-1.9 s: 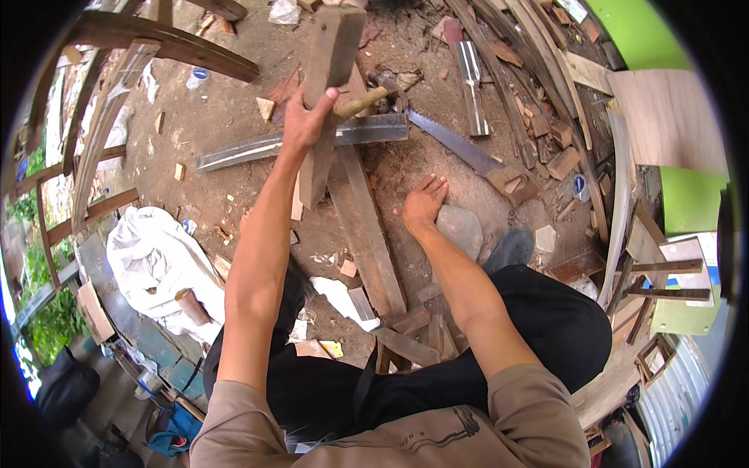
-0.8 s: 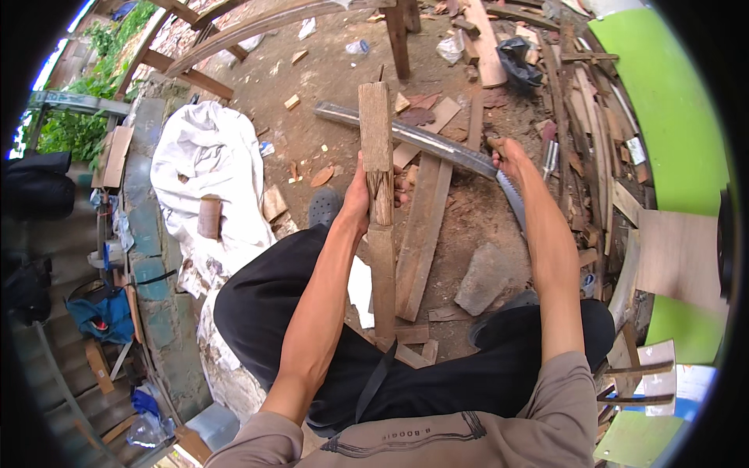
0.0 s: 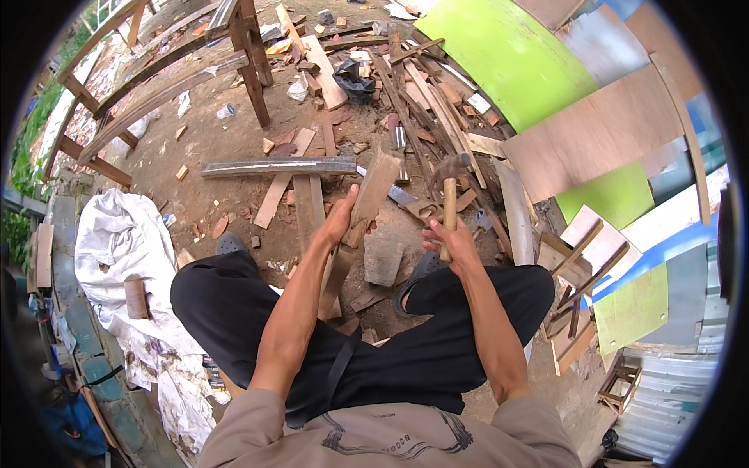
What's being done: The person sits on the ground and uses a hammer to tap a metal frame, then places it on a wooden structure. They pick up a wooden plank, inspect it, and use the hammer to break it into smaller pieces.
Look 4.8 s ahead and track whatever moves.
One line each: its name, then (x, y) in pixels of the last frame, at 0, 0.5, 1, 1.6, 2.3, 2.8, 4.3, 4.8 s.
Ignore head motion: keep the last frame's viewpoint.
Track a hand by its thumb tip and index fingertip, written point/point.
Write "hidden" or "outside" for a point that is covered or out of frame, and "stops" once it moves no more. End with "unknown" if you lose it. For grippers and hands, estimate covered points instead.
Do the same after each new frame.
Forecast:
notched wooden plank: (357, 225) (358, 246) (360, 269) (353, 241) (363, 264) (358, 264) (370, 262) (366, 260)
claw hammer with wooden handle: (449, 205) (431, 188) (426, 218) (433, 217) (442, 239) (429, 246) (409, 251) (398, 247)
left hand: (354, 185)/(374, 210) (362, 218)/(373, 242) (352, 288)/(335, 273) (354, 256)/(330, 248) (359, 269)/(360, 252) (361, 279)/(343, 261) (372, 280)/(355, 264) (373, 270)/(362, 266)
right hand: (432, 219)/(436, 218) (395, 216)/(414, 212) (397, 224)/(405, 238) (421, 216)/(421, 232) (433, 252)/(442, 249) (424, 256)/(427, 264) (404, 259)/(412, 260) (392, 253)/(400, 258)

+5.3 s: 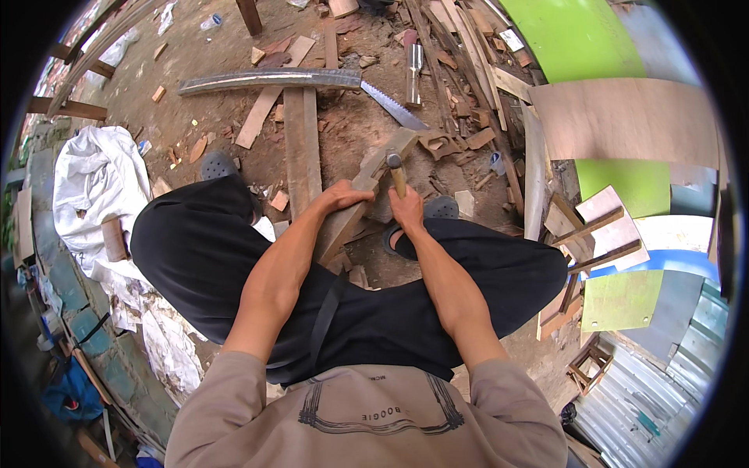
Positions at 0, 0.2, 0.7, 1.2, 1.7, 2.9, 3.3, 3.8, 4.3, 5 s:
notched wooden plank: (364, 187) (362, 186) (364, 188) (370, 189) (362, 192) (372, 195) (371, 201) (373, 203) (372, 204) (365, 189)
claw hammer with wooden handle: (399, 180) (400, 178) (394, 168) (415, 182) (415, 172) (395, 181) (395, 184) (395, 193) (390, 191) (381, 180)
left hand: (371, 199)/(357, 199) (371, 196)/(358, 202) (372, 195)/(364, 202) (376, 200)/(364, 202) (372, 190)/(363, 199) (380, 200)/(348, 190) (377, 205)/(346, 182) (374, 213)/(348, 192) (373, 216)/(348, 188) (374, 204)/(345, 184)
right hand: (392, 187)/(398, 189) (395, 186)/(400, 186) (393, 184)/(399, 188) (405, 188)/(407, 194) (402, 179)/(404, 188) (393, 196)/(401, 198) (386, 198)/(389, 204) (383, 205)/(386, 208) (376, 201)/(379, 205) (369, 190)/(381, 194)

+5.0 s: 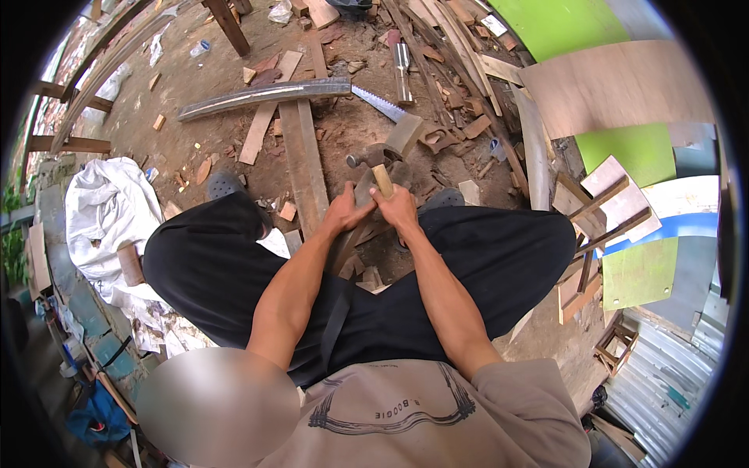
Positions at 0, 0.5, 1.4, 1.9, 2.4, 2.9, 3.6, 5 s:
notched wooden plank: (367, 190) (369, 199) (360, 188) (371, 198) (356, 194) (341, 197) (339, 203) (345, 211)
claw hammer with wooden handle: (382, 179) (420, 141) (454, 178) (455, 183) (440, 176) (424, 175) (396, 178) (420, 181)
left hand: (377, 203)/(349, 187) (373, 208)/(361, 196) (357, 209)/(348, 182) (370, 206)/(360, 183) (346, 220)/(332, 201) (320, 223)/(312, 202) (341, 215)/(333, 194) (342, 225)/(336, 203)
right hand: (371, 189)/(384, 192) (408, 149)/(421, 152) (445, 186)/(450, 187) (447, 187)/(449, 190) (431, 184)/(434, 190) (415, 182)/(420, 192) (390, 180)/(396, 189) (416, 181)/(418, 198)

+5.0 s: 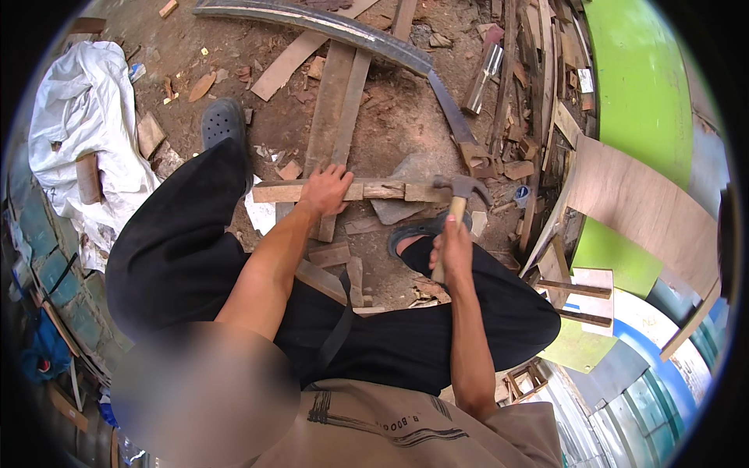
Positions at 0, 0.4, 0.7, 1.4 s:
claw hammer with wooden handle: (455, 214) (435, 217) (453, 220) (456, 217)
right hand: (452, 213)/(443, 227) (434, 216)/(422, 227) (442, 218)/(429, 226) (451, 217)/(437, 224)

